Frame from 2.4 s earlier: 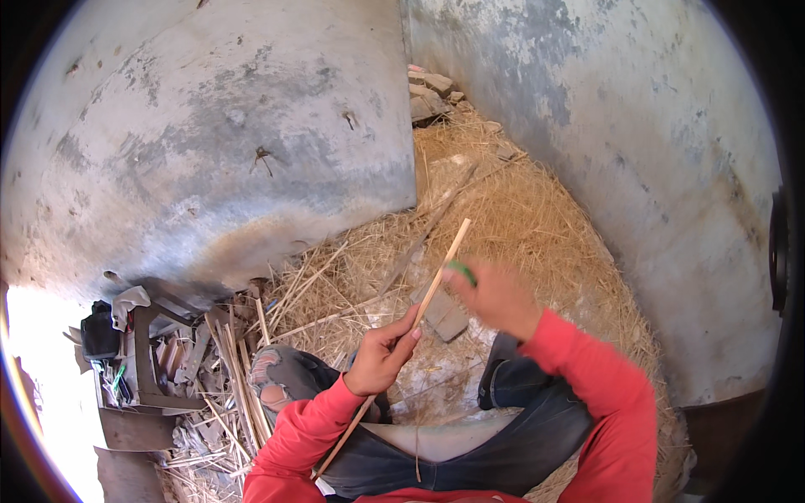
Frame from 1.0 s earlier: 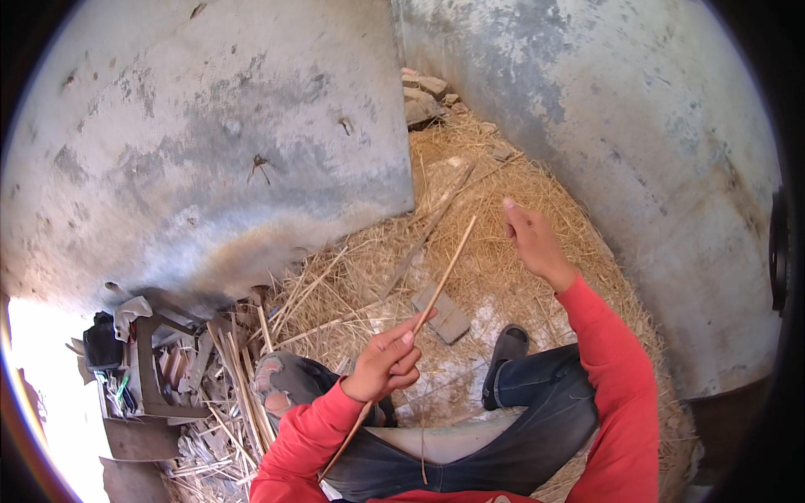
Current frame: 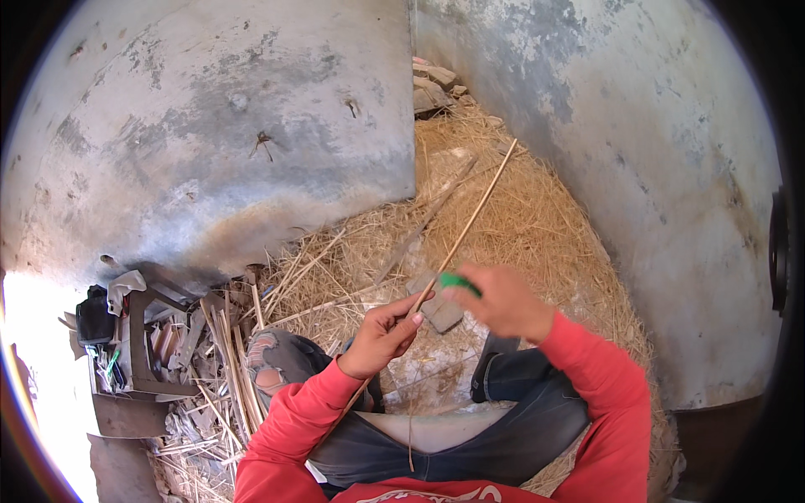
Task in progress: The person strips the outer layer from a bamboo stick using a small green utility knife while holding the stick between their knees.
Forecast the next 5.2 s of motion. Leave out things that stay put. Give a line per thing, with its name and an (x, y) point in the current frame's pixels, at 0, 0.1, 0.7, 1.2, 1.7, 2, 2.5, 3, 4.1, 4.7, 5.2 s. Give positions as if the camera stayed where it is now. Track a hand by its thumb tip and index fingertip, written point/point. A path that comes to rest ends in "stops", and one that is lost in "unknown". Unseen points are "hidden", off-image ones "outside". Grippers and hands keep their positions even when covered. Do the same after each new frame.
thin bamboo stick: (424, 296) (424, 295) (416, 294) (425, 306) (436, 292) (439, 296) (422, 282) (411, 284) (411, 284) (410, 283) (394, 278)
green utility knife: (460, 283) (440, 306) (467, 249) (513, 188) (538, 197) (524, 195) (431, 285) hidden (423, 286) (440, 280) (438, 308)
left hand: (419, 317)/(430, 295) (419, 316)/(428, 295) (415, 314)/(425, 289) (417, 333)/(430, 307) (420, 327)/(435, 304) (422, 328)/(434, 303) (410, 316)/(422, 291) (405, 313)/(415, 288) (408, 310)/(414, 287) (415, 309)/(410, 277) (397, 295)/(391, 267)
right hand: (452, 289)/(462, 283) (434, 308)/(445, 302) (452, 258)/(458, 257) (511, 193)/(509, 192) (532, 186)/(531, 198) (513, 198)/(520, 211) (439, 272)/(451, 275) (439, 253)/(447, 262) (418, 291)/(427, 303) (416, 285)/(424, 294) (414, 309)/(424, 304)

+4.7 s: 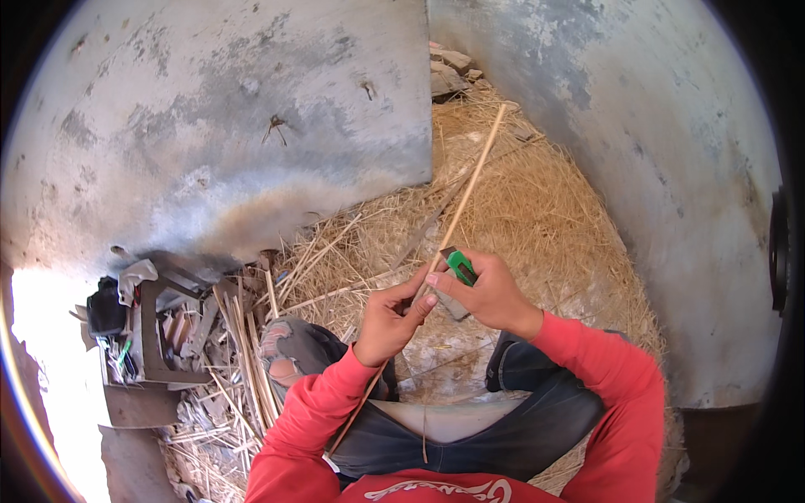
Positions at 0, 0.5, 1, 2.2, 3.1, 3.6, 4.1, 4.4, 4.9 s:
thin bamboo stick: (430, 270) (412, 265) (413, 264) (437, 300) (429, 280) (425, 277) (434, 283) (430, 290) (433, 282)
green utility knife: (462, 268) (459, 297) (443, 272) hidden (451, 272) (454, 248) (475, 224) (476, 237) (475, 258)
left hand: (434, 298)/(429, 264) (416, 283)/(409, 254) (404, 273)/(424, 257) (444, 316)/(442, 286) (410, 285)/(435, 276) (415, 282)/(438, 269) (426, 297)/(445, 280) (429, 306)/(438, 286) (427, 300)/(438, 278)
right hand: (436, 273)/(444, 283) (434, 298)/(445, 293) (443, 277)/(461, 285) (525, 165)/(540, 200) (438, 285)/(456, 284) (442, 261)/(465, 261) (473, 236)/(484, 235) (511, 184)/(508, 191) (473, 259)/(484, 251)

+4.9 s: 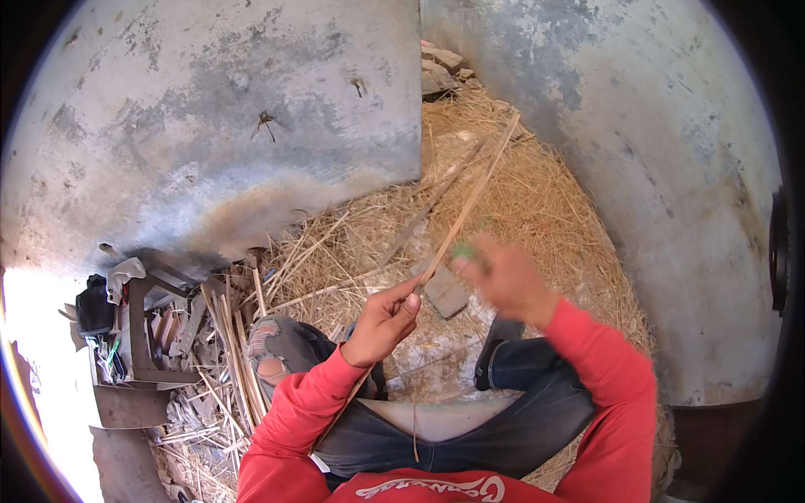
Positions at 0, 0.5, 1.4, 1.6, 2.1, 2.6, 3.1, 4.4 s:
thin bamboo stick: (425, 279) (422, 274) (424, 278) (421, 280) (427, 274) (443, 286) (435, 284) (425, 277)
green utility knife: (468, 255) (432, 295) (454, 260) (448, 257) (446, 276) (477, 238) (506, 202) (465, 227)
left hand: (419, 297)/(430, 275) (412, 293)/(427, 274) (408, 288)/(429, 269) (406, 286)/(425, 267) (417, 301)/(427, 269) (430, 313)/(445, 282) (421, 310)/(432, 278) (418, 307)/(425, 272)
right hand: (466, 257)/(476, 249) (429, 290)/(440, 280) (443, 276)/(455, 269) (441, 267)/(457, 262) (445, 269)/(465, 265) (572, 157)/(570, 187) (481, 221)/(494, 227) (461, 240)/(469, 231)

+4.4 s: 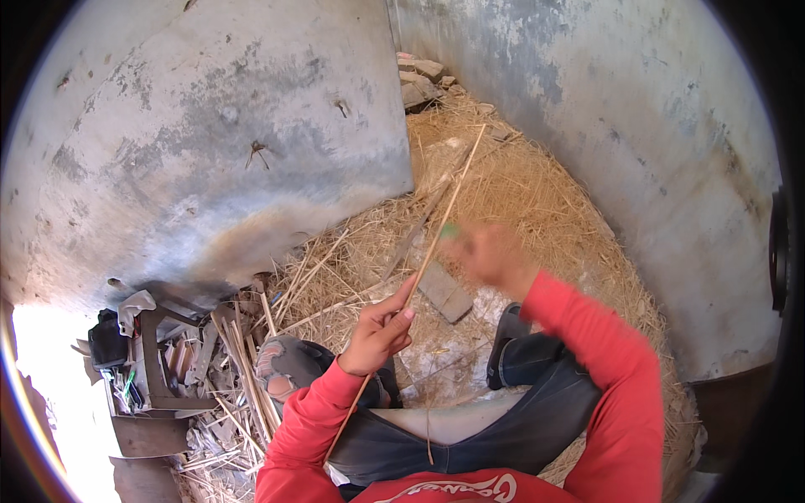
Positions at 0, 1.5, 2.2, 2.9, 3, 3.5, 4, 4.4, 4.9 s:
thin bamboo stick: (416, 284) (419, 292) (431, 298) (447, 295) (443, 293) (454, 294) (435, 273) (431, 279) (422, 281)
green utility knife: (450, 233) (470, 222) (511, 203) (546, 187) (550, 184) (554, 181) (473, 238) (509, 178) (476, 216)
left hand: (412, 314)/(417, 280) (412, 310)/(423, 280) (426, 317)/(437, 288) (430, 327)/(444, 298) (428, 323)/(443, 295) (429, 323)/(443, 300) (417, 314)/(424, 286) (416, 318)/(420, 291) (416, 312)/(417, 286)
right hand: (447, 245)/(455, 236) (451, 239)/(464, 239) (511, 162)/(521, 187) (556, 143)/(546, 168) (549, 146)/(533, 169) (546, 142)/(533, 156) (449, 251)/(459, 247) (494, 186)/(492, 193) (466, 220)/(475, 224)

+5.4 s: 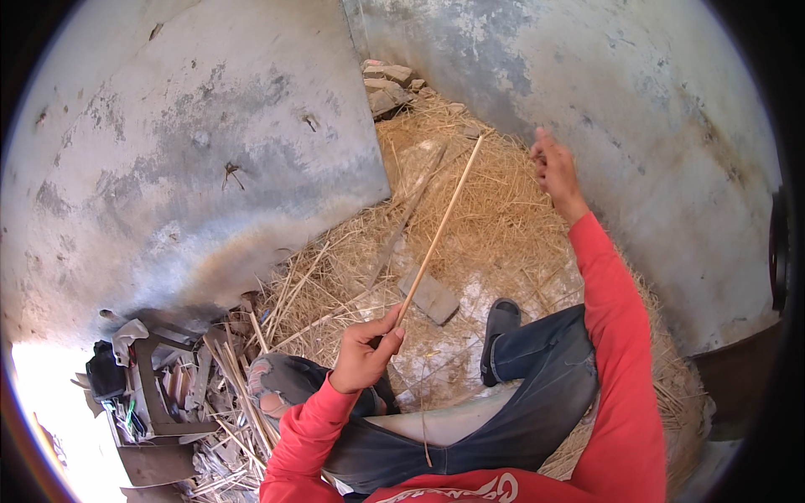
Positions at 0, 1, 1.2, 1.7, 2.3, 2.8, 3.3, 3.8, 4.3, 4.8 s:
thin bamboo stick: (411, 293) (391, 309) (395, 314) (385, 312) (400, 313) (424, 291) (400, 283) (390, 280) (412, 280) (418, 278)
green utility knife: (438, 236) (421, 277) (452, 214) (425, 257) (469, 222) (505, 188) (415, 285) (407, 283) (455, 229) (504, 172)
left hand: (401, 333)/(403, 307) (393, 315)/(404, 293) (395, 320)/(406, 298) (388, 319)/(400, 299) (395, 321)/(417, 307) (407, 319)/(427, 306) (393, 311)/(400, 289) (386, 309)/(394, 290) (392, 318)/(409, 301) (398, 321)/(413, 303)
right hand: (537, 132)/(524, 155) (411, 284)/(425, 275) (432, 229)/(434, 225) (420, 251)/(424, 239) (434, 225)/(433, 229) (480, 164)/(479, 183) (410, 285)/(427, 280) (405, 279)/(416, 267) (527, 138)/(521, 161) (489, 169)/(493, 176)

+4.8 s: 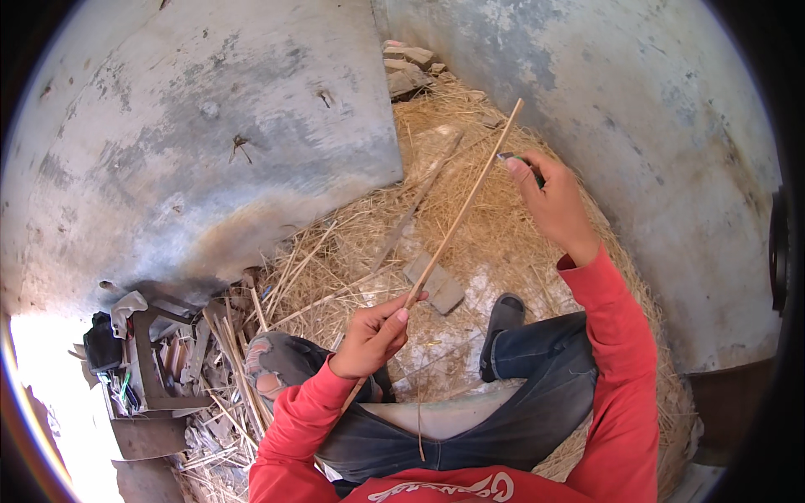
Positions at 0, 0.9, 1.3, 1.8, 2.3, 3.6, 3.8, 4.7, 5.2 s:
thin bamboo stick: (429, 269) (415, 270) (411, 262) (410, 262) (433, 279) (411, 264) (408, 257) (411, 262) (437, 286)
green utility knife: (528, 167) hidden hidden (464, 219) (530, 132) (450, 242) (434, 262) (450, 223) (493, 203)
left hand: (405, 312)/(421, 295) (401, 311)/(414, 292) (395, 304)/(409, 285) (390, 301)/(407, 275) (404, 315)/(421, 284) (390, 297)/(405, 268) (381, 296)/(399, 266) (383, 300)/(402, 271) (401, 326)/(423, 297)
right hand: (514, 162)/(516, 170) (463, 203)/(478, 212) (434, 241)/(444, 244) (447, 218)/(455, 226) (525, 137)/(523, 150) (431, 240)/(436, 237) (415, 268)/(420, 264) (431, 246)/(435, 233) (540, 118)/(529, 125)

